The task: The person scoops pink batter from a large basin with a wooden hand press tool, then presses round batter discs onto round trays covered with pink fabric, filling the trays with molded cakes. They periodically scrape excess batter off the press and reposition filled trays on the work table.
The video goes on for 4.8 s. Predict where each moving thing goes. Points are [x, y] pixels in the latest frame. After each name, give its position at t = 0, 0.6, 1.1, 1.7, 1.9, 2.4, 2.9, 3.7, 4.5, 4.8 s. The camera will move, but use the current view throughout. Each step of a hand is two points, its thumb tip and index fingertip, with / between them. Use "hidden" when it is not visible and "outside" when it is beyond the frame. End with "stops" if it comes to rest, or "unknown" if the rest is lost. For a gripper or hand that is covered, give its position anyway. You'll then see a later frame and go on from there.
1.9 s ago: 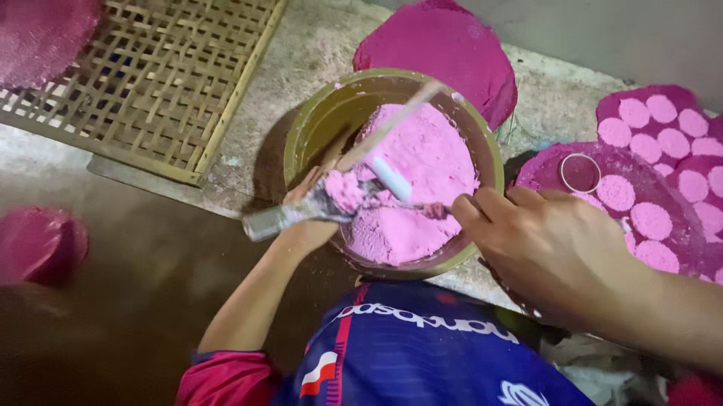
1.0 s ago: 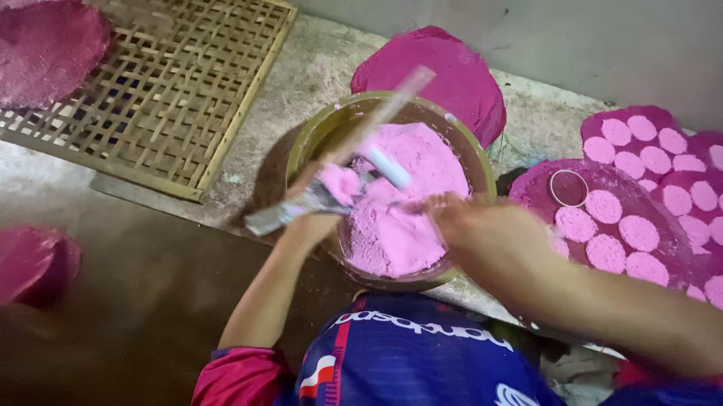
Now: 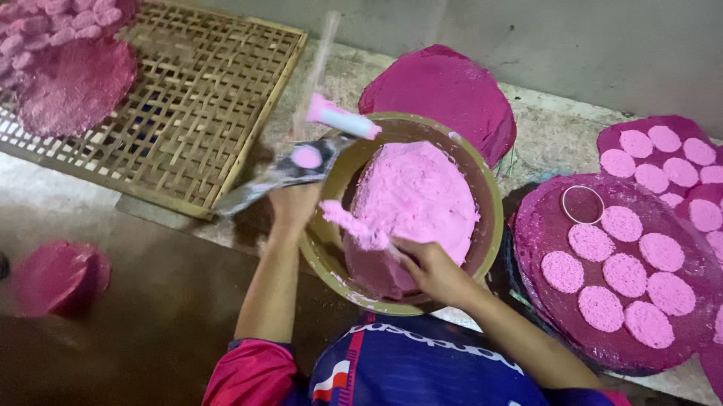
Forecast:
wooden hand press with brass barrel: [310, 156] [548, 265] [654, 341] outside outside [715, 283] [667, 303] [626, 268] [627, 258] [623, 255]
batter-coated spatula: [364, 233] [376, 262] stops
white ring mold: [582, 204] [582, 204] [582, 204] [582, 204] [571, 209] [537, 269] [599, 275] stops
pink mesh sheet with batter discs: [618, 271] [618, 271] [618, 271] [596, 267] [595, 268] [589, 261] [663, 262] stops
round turntable tray covered in pink fabric: [615, 276] [615, 276] [615, 276] [593, 273] [593, 274] [588, 263] [665, 267] stops
left hand: [330, 179]/[306, 153] [511, 296]/[502, 283] [593, 355]/[604, 344] [554, 190]/[539, 178] [528, 212]/[523, 207] [511, 281]/[499, 261] [565, 209]/[620, 197] [542, 197]/[554, 198] [546, 187]/[559, 192] [551, 181]/[564, 186]
right hand: [399, 257]/[387, 238] [665, 261]/[642, 198] outside outside/[716, 374] outside [708, 359]/[672, 322] [696, 328]/[640, 360] [653, 286]/[654, 327] [649, 275]/[648, 310] [640, 274]/[631, 303]

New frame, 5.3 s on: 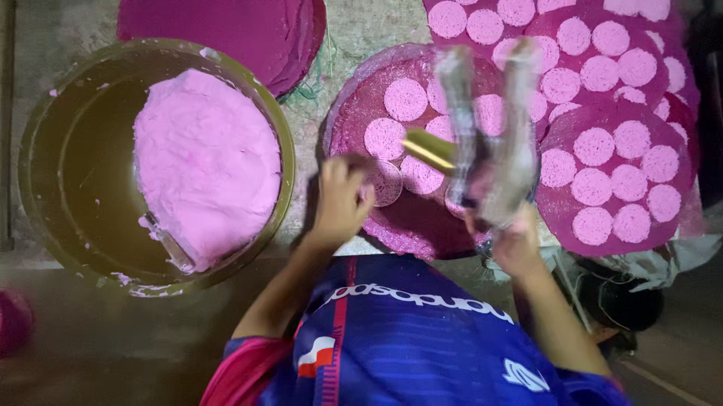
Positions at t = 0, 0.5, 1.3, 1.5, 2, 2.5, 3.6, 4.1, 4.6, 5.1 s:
wooden hand press with brass barrel: [488, 169] [534, 187] [518, 152] [391, 39] [266, 61] stops
white ring mold: [378, 183] [379, 184] [360, 196] [329, 246] [304, 229] hidden hidden hidden hidden [350, 220]
pink mesh sheet with batter discs: [429, 147] [429, 147] [429, 147] [429, 147] [429, 147] [434, 155] [443, 152] [439, 151] [530, 138] [622, 1]
left hand: [367, 186]/[368, 160] [373, 212]/[384, 188] [372, 229]/[339, 167] [335, 269]/[325, 213] [316, 244]/[300, 200] [344, 197]/[352, 178] [372, 117]/[369, 102] [379, 97]/[370, 83] [466, 66]/[459, 61] outside
right hand: [512, 227]/[473, 202] [556, 248]/[510, 226] [535, 191]/[482, 184] [392, 103]/[391, 67] [296, 64]/[300, 46] [524, 175]/[534, 170] [515, 170]/[522, 171] [526, 165]/[529, 167] [655, 109]/[652, 107] outside

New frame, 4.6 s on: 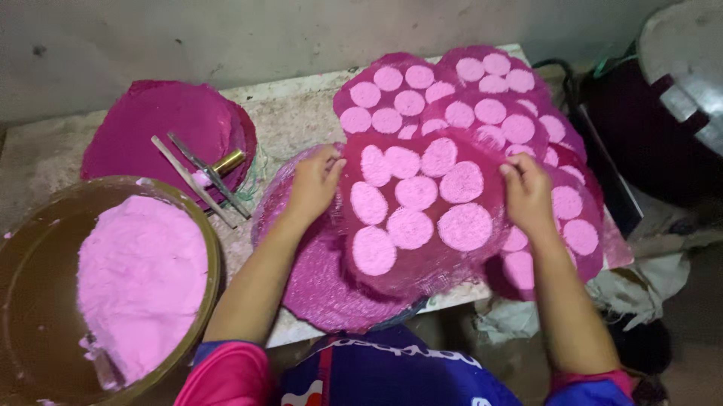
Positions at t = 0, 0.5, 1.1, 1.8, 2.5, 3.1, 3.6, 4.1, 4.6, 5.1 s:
wooden hand press with brass barrel: [203, 177] [203, 177] [203, 177] [203, 177] [219, 139] [345, 244] [321, 246] [329, 237] [337, 239] [354, 229]
white ring mold: hidden [260, 307] hidden hidden [254, 311] [318, 272] [318, 272] [318, 272] [318, 272] [326, 269]
pink mesh sheet with batter discs: [418, 205] [456, 97] [348, 109] [344, 119] stops
left hand: [344, 160]/[339, 157] [404, 61]/[400, 58] [299, 60]/[287, 51] [270, 286]/[261, 271] [249, 340]/[249, 334] [235, 238]/[267, 210] [205, 229]/[238, 231] [222, 217]/[250, 224] [238, 222]/[260, 229] [289, 232]/[325, 235]
right hand: [504, 167]/[503, 166] [533, 40]/[534, 39] [407, 90]/[412, 88] [247, 182]/[247, 164] [207, 172]/[230, 166] [376, 257]/[379, 292] [331, 253]/[366, 280] [337, 247]/[363, 249] [349, 242]/[377, 254] [373, 238]/[396, 260]

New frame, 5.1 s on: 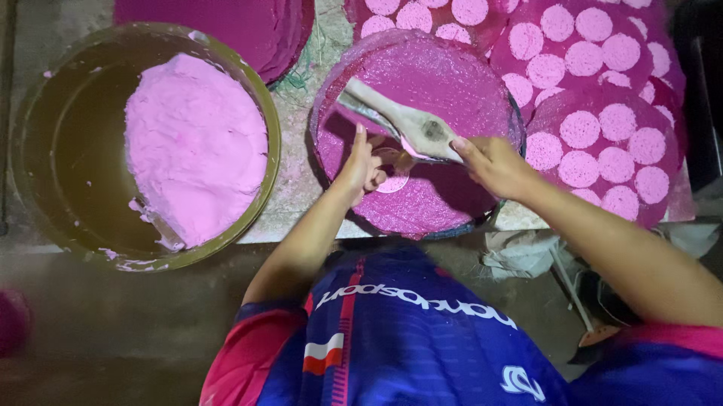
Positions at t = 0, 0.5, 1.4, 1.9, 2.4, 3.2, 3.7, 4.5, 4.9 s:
wooden hand press with brass barrel: [423, 133] [478, 119] [520, 170] [441, 178] [170, 332] [149, 194] [169, 187] [68, 155] [72, 156]
batter-coated spatula: [158, 223] [158, 223] [158, 223] [158, 223] [158, 223] hidden hidden [128, 206] [127, 203]
left hand: [359, 121]/[387, 135] [383, 165]/[394, 135] [473, 225]/[477, 176] [402, 273]/[393, 221] [120, 353]/[143, 329] [144, 243]/[165, 220] [133, 232]/[143, 221] [63, 174]/[41, 161] [56, 171]/[41, 160]
right hand: [456, 141]/[470, 171] [512, 156]/[480, 176] [536, 205]/[508, 242] [467, 233]/[429, 253] [168, 354]/[173, 286] [127, 167]/[68, 148] [95, 194]/[13, 207] [169, 219]/[167, 210] [157, 201]/[167, 199]

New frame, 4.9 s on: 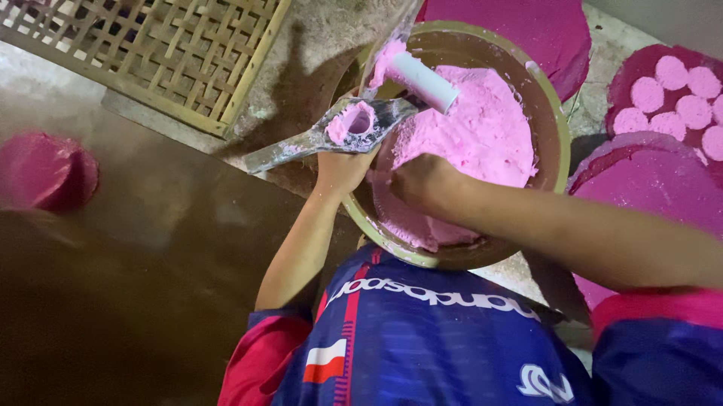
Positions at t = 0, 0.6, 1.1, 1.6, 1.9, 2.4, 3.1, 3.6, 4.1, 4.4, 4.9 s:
wooden hand press with brass barrel: [361, 115] [383, 119] [421, 142] [412, 128] [382, 90] [410, 82] [395, 103] [419, 77] [461, 93] [377, 56] [420, 168]
batter-coated spatula: [382, 178] [484, 224] [524, 165] [510, 132] [502, 112] [472, 114] [528, 74] [486, 118] [486, 95] [476, 157] [465, 196]
left hand: [381, 134]/[372, 118] [394, 140]/[384, 108] [437, 157]/[443, 102] [423, 142]/[424, 124] [396, 111]/[392, 96] [432, 95]/[412, 34] [376, 159]/[398, 131] [425, 141]/[429, 137] [456, 155]/[452, 135] [392, 87]/[386, 52] [414, 188]/[428, 160]
right hand: [409, 191]/[414, 191] [554, 244]/[527, 223] [595, 186]/[570, 153] [484, 155]/[486, 148] [556, 183]/[541, 134] [482, 171]/[482, 142] [572, 136]/[580, 91] [503, 151]/[515, 121] [488, 150]/[488, 140] [502, 191]/[495, 174] [492, 218]/[491, 200]

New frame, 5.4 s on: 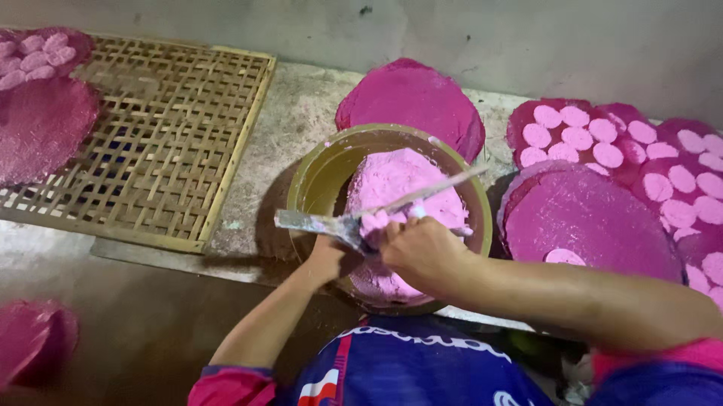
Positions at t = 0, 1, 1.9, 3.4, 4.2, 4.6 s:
wooden hand press with brass barrel: [364, 226] [331, 179] [378, 179] [681, 282] [632, 248] [629, 257]
batter-coated spatula: [390, 231] [367, 210] [385, 284] stops
left hand: [372, 236]/[374, 224] [346, 178]/[340, 168] [368, 215]/[378, 208] [616, 208]/[650, 187] [561, 182]/[580, 179] [543, 211]/[560, 213]
right hand: [401, 242]/[399, 230] [388, 234]/[380, 208] [434, 218]/[434, 178] outside/[657, 321] [671, 275]/[650, 312] [697, 286]/[650, 309]

